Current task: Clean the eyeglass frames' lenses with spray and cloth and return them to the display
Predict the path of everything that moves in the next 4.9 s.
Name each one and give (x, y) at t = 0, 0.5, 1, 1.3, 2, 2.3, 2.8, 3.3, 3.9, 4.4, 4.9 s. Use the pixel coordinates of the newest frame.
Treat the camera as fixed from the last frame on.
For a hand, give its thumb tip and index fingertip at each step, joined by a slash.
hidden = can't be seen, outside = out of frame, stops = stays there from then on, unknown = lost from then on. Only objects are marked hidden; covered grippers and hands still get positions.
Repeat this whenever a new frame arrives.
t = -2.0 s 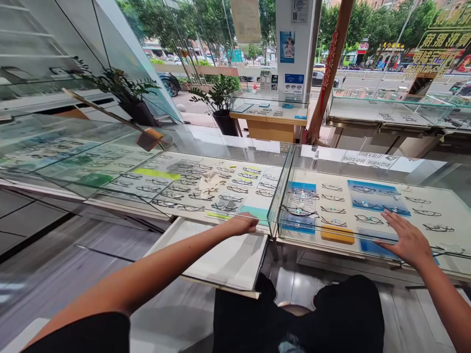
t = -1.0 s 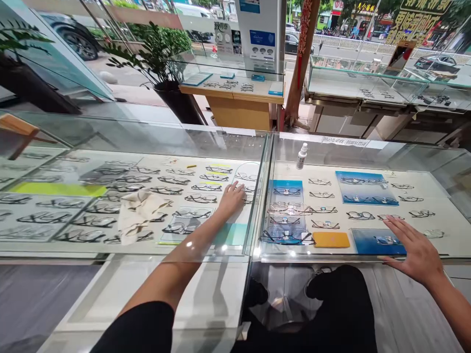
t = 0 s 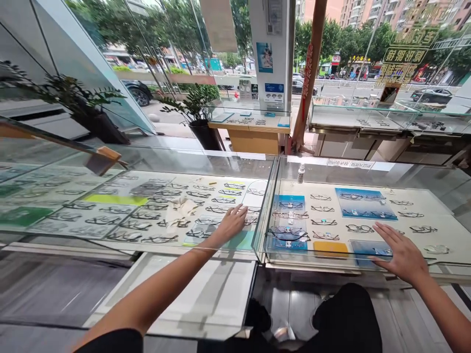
two dark thin-rimmed eyeglasses: (249, 216) (234, 263) (229, 291) (261, 240) (292, 195) (293, 195) (293, 194) (294, 194) (291, 196) stops
left hand: (242, 220)/(249, 213) (222, 263)/(233, 256) (205, 294)/(227, 282) (239, 246)/(255, 231) (286, 197)/(284, 193) (285, 197)/(285, 193) (285, 194)/(284, 192) (285, 192)/(283, 191) (279, 229)/(278, 229) (252, 288)/(248, 289) (244, 234)/(245, 230)
right hand: (369, 251)/(371, 223) (363, 248)/(365, 219) (362, 245)/(364, 219) (362, 244)/(364, 218) (360, 246)/(363, 218) (360, 245)/(363, 220) (359, 243)/(362, 218) (359, 242)/(361, 216) (333, 266)/(331, 234) unknown

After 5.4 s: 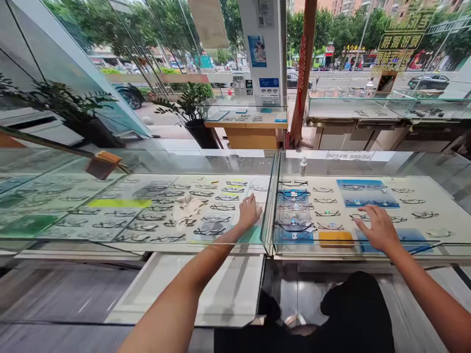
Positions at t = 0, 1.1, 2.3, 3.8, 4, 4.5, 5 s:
small spray bottle: (303, 167) (303, 167) (333, 176) (358, 176) (360, 175) (361, 179) (361, 179)
thin metal-rimmed eyeglasses: (258, 190) (256, 201) (254, 299) (296, 182) stops
left hand: (258, 207)/(256, 196) (257, 209)/(259, 202) (238, 301)/(246, 298) (291, 178)/(290, 178) (291, 179)/(290, 178) (267, 253)/(266, 255) (202, 266)/(197, 272)
right hand: (354, 216)/(353, 205) (356, 217)/(356, 211) (322, 178)/(324, 175) (347, 176)/(349, 176) (346, 176)/(353, 174) (365, 174)/(375, 170) (322, 192)/(326, 185)

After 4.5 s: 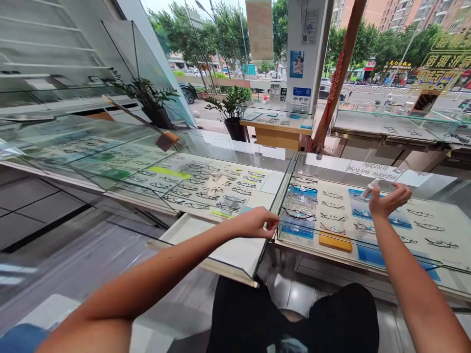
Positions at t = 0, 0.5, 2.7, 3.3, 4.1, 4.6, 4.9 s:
two black-framed eyeglasses: (228, 203) (228, 203) hidden (239, 245) (264, 188) stops
left hand: (270, 231)/(269, 233) (217, 232)/(213, 236) unknown
right hand: (376, 185)/(387, 184) (330, 195)/(336, 189) (337, 193)/(340, 190) stops

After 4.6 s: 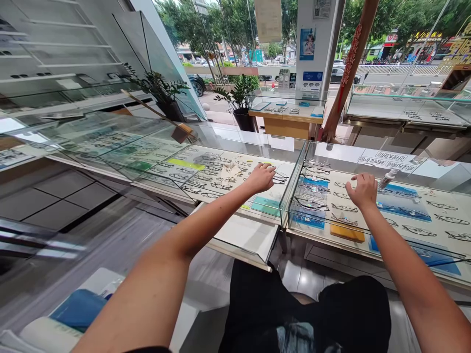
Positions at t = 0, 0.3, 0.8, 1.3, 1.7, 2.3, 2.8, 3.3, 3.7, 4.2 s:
two dark wire-framed eyeglasses: (254, 178) (254, 178) (254, 178) (254, 178) (254, 178) (257, 179) (257, 181) (253, 185) (254, 219) (257, 244)
left hand: (271, 180)/(273, 176) (269, 176)/(269, 180) (268, 195)/(269, 195) (250, 224)/(251, 224) (247, 197)/(249, 197) (252, 185)/(259, 178) (253, 185)/(259, 180) (251, 187)/(256, 186) (249, 214)/(254, 212) (254, 234)/(256, 234)
right hand: (348, 182)/(349, 181) (348, 182)/(350, 181) (347, 182)/(350, 182) (348, 183)/(351, 183) (350, 184)/(354, 184) (356, 187)/(360, 189) (357, 188)/(360, 189) (353, 186)/(357, 188) (350, 185)/(351, 185) (346, 183)/(347, 184)

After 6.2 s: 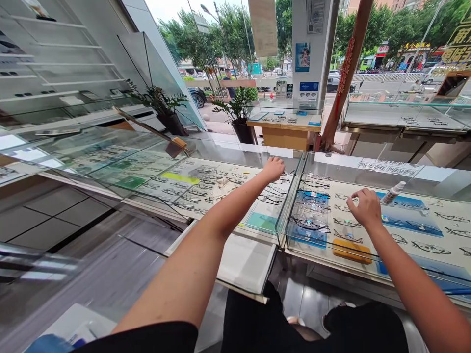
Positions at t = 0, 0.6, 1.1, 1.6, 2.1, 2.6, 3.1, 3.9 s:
left hand: (280, 172)/(282, 173) (278, 170)/(279, 174) (264, 229)/(264, 231) (252, 215)/(252, 216) (266, 196)/(262, 188) (268, 196)/(263, 188) (266, 193)/(262, 187) (266, 193)/(263, 187)
right hand: (349, 197)/(350, 199) (350, 197)/(351, 199) (351, 197)/(352, 200) (355, 197)/(358, 202) (359, 202)/(363, 205) unknown

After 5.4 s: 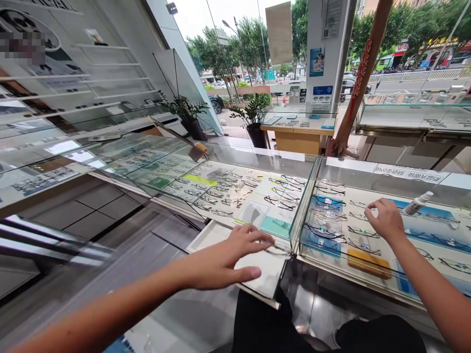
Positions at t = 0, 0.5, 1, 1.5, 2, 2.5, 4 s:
slim dark-rimmed eyeglasses: (274, 250) (301, 171) (296, 175) stops
left hand: (262, 273)/(275, 251) (304, 172)/(303, 171) (305, 173)/(300, 175) (301, 174)/(295, 175) (277, 230)/(277, 233) (253, 242)/(255, 242) (279, 190)/(280, 187)
right hand: (365, 207)/(366, 209) (364, 206)/(365, 210) (364, 206)/(364, 210) (365, 205)/(366, 210) (365, 204)/(366, 209) (369, 205)/(370, 209) (380, 213)/(383, 218)

